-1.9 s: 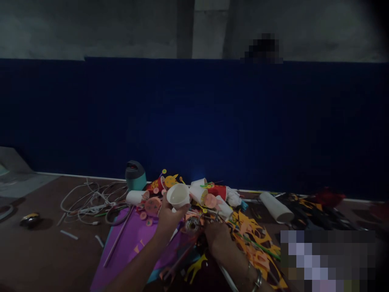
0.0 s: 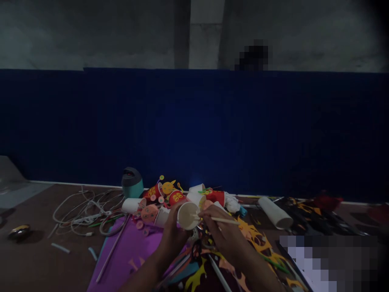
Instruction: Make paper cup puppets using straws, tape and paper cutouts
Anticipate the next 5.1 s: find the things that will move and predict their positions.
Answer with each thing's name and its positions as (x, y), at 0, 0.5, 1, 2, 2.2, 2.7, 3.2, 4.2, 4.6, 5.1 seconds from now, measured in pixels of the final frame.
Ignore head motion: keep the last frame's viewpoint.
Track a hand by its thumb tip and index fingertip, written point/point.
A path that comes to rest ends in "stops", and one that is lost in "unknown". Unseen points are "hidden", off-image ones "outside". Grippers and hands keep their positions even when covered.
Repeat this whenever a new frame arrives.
white paper cup: (188, 216) (188, 216) (193, 223) (162, 199) (157, 196) (196, 222) (197, 224) (197, 223) (197, 225) (183, 212)
thin wooden stick: (218, 219) (216, 223) (208, 232) (196, 250) (197, 221) (233, 193) (224, 210) (224, 212) (218, 222) (181, 206)
left hand: (192, 222)/(189, 206) (190, 224)/(188, 207) (200, 233)/(194, 211) unknown
right hand: (207, 217)/(198, 218) (204, 221)/(196, 221) (198, 227)/(192, 228) (222, 270)/(221, 277) (219, 258)/(216, 260) (215, 203)/(209, 204) (208, 211)/(200, 216) (206, 215)/(198, 217) (206, 219)/(195, 206) (192, 233)/(188, 234)

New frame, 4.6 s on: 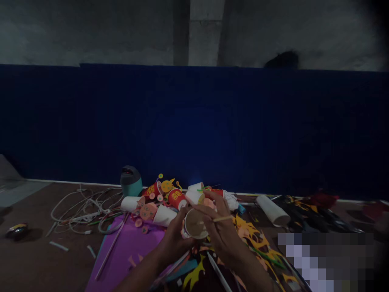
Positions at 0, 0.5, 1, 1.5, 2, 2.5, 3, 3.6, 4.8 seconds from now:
white paper cup: (196, 223) (182, 210) (150, 190) (171, 200) (163, 199) (179, 215) (188, 214) (193, 223) (192, 223)
thin wooden stick: (217, 220) (179, 204) (210, 218) (214, 222) (214, 222) (214, 222) (214, 222) hidden hidden
pair of red-orange straws: (174, 268) (174, 268) (174, 268) (174, 268) (196, 204) (206, 203) (218, 198) (211, 221) (208, 223)
left hand: (204, 238)/(200, 213) (184, 210)/(181, 199) (151, 186)/(149, 185) (175, 200)/(171, 191) (158, 194)/(163, 194) (178, 216)/(183, 205) (191, 229)/(189, 202) (197, 236)/(198, 210) (196, 239)/(195, 210)
right hand: (204, 217)/(194, 204) (191, 230)/(187, 231) (226, 228)/(226, 227) (189, 252)/(186, 246) (203, 210)/(202, 210) (211, 203)/(210, 196) (240, 194)/(239, 191) (210, 224)/(205, 221) (211, 224)/(206, 220)

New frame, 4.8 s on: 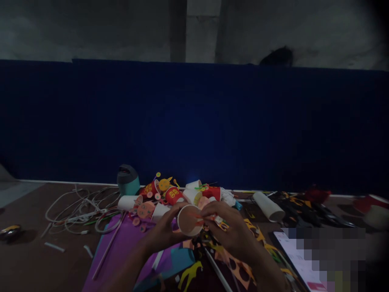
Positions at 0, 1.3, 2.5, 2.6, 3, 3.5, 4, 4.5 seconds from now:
pair of red-orange straws: (204, 221) (202, 226) (200, 226) (200, 227) (199, 228) (196, 226) (196, 227) hidden
left hand: (194, 236)/(193, 208) (197, 238)/(197, 211) (195, 238)/(194, 210) (194, 240)/(194, 211) (192, 243)/(194, 213) (190, 245)/(195, 215) (190, 243)/(194, 214) (200, 248)/(201, 215)
right hand: (208, 221)/(203, 218) (198, 228)/(195, 225) (206, 225)/(199, 223) (207, 226)/(200, 225) (208, 229)/(201, 231) (208, 229)/(203, 235) (206, 231)/(197, 230) (203, 231)/(198, 236)

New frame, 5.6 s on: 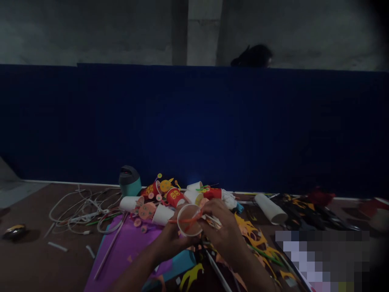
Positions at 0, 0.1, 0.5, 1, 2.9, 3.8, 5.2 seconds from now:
white paper cup: (190, 221) (190, 221) (194, 225) (194, 229) (192, 225) (186, 238) (182, 249)
pair of red-orange straws: (192, 220) (193, 221) (193, 216) (193, 217) (222, 208) (198, 211) (199, 222)
left hand: (200, 237)/(201, 217) (201, 237)/(202, 220) (203, 244)/(204, 218) (201, 251)/(205, 227) (196, 232)/(194, 212) (197, 203)/(197, 203) (195, 205)/(197, 202)
right hand: (203, 220)/(200, 219) (203, 223)/(200, 221) (205, 215)/(200, 209) (203, 221)/(195, 218) (233, 188)/(232, 188) (206, 203)/(202, 207) (205, 206)/(201, 210)

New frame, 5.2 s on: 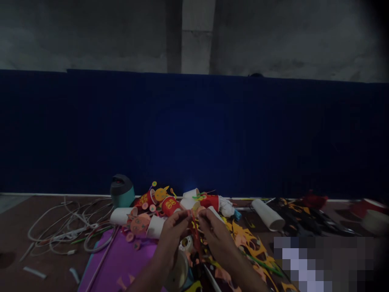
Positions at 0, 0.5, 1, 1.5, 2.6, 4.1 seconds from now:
right hand: (202, 217)/(198, 222) (200, 223)/(197, 223) (201, 222)/(196, 221) (200, 221)/(195, 221) (198, 220)/(195, 219) (192, 226)/(191, 226)

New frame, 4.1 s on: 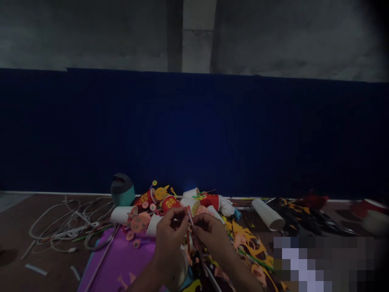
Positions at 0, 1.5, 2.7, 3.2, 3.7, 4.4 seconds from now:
pair of red-orange straws: (193, 232) (190, 234) (191, 232) (194, 238) (193, 240) (194, 243)
right hand: (192, 225)/(191, 225) (192, 231)/(188, 230) (194, 232)/(193, 228) (190, 234)/(194, 240) (189, 228)/(192, 244) (191, 229)/(193, 242)

